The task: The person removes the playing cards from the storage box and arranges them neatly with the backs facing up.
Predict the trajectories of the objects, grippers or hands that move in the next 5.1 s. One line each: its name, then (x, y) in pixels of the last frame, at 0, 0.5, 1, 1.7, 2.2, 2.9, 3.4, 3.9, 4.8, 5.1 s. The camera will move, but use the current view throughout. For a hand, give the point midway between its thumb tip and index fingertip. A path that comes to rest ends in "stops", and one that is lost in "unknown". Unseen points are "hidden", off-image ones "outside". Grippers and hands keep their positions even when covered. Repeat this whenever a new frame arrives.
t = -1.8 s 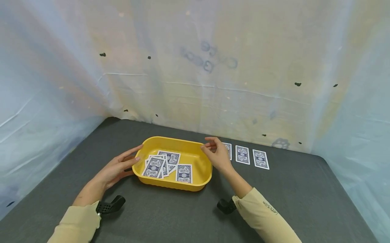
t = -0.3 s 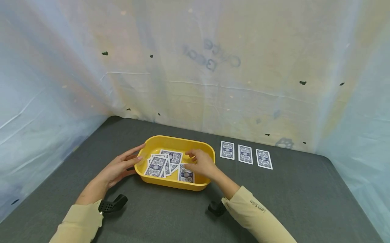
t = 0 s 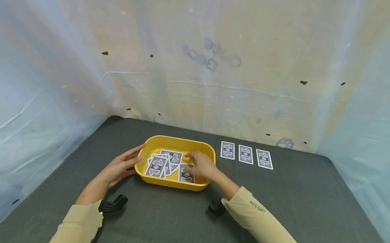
blue-backed playing card: (186, 173) (186, 173) (185, 173) (185, 171) (183, 171) (181, 169) (182, 169) (182, 165) (188, 153) (195, 150)
right hand: (181, 164) (181, 167) (181, 169) (179, 167) (177, 167) (175, 168) (176, 166) (177, 160) (185, 148) (192, 146)

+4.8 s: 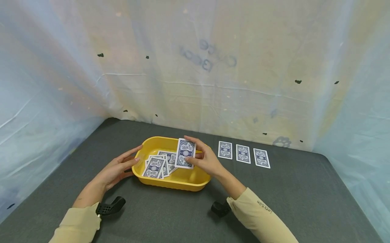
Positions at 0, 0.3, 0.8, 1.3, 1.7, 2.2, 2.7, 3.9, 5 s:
blue-backed playing card: (185, 154) (193, 151) (204, 151) (213, 153) (221, 154) (231, 156) (240, 157) (261, 156) (275, 157)
right hand: (182, 149) (190, 146) (200, 146) (209, 149) (218, 149) (228, 151) (239, 153) (263, 151) (278, 153)

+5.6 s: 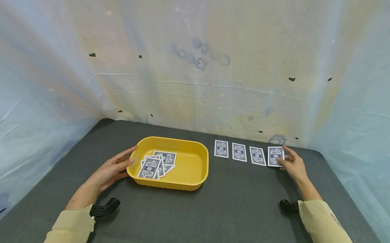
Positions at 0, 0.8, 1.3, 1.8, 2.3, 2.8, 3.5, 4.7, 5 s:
right hand: (279, 154) (277, 159) (276, 161) (271, 156) (261, 151) (253, 151) (237, 151) (197, 146) (186, 147)

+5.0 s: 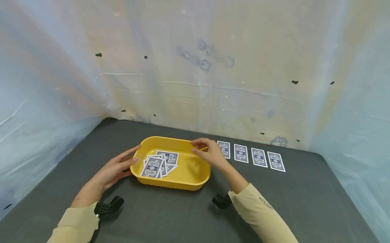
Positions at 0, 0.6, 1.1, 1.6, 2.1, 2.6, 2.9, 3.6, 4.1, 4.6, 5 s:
blue-backed playing card: (152, 167) (152, 167) (152, 167) (152, 167) (152, 167) (159, 169) (163, 169) (169, 167) (174, 161) (184, 156) (198, 154)
right hand: (188, 147) (174, 152) (163, 156) (155, 161) (153, 166) (158, 169) (163, 167) (166, 159) (175, 152) (184, 149) (195, 148)

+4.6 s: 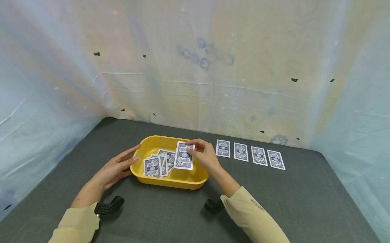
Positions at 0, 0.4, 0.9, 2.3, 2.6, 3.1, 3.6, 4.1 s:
blue-backed playing card: (184, 155) (197, 153) (210, 153) (223, 167) stops
right hand: (184, 148) (195, 147) (207, 146) (222, 161) (221, 163) (218, 166) (217, 158) (203, 147)

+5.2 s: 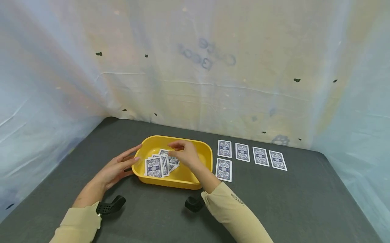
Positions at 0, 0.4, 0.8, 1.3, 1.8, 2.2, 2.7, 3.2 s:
blue-backed playing card: (154, 167) (154, 167) (154, 167) (155, 167) (166, 168) (174, 166) (181, 162) (187, 158)
right hand: (165, 151) (154, 156) (151, 162) (153, 168) (164, 168) (171, 166) (180, 159) (186, 155)

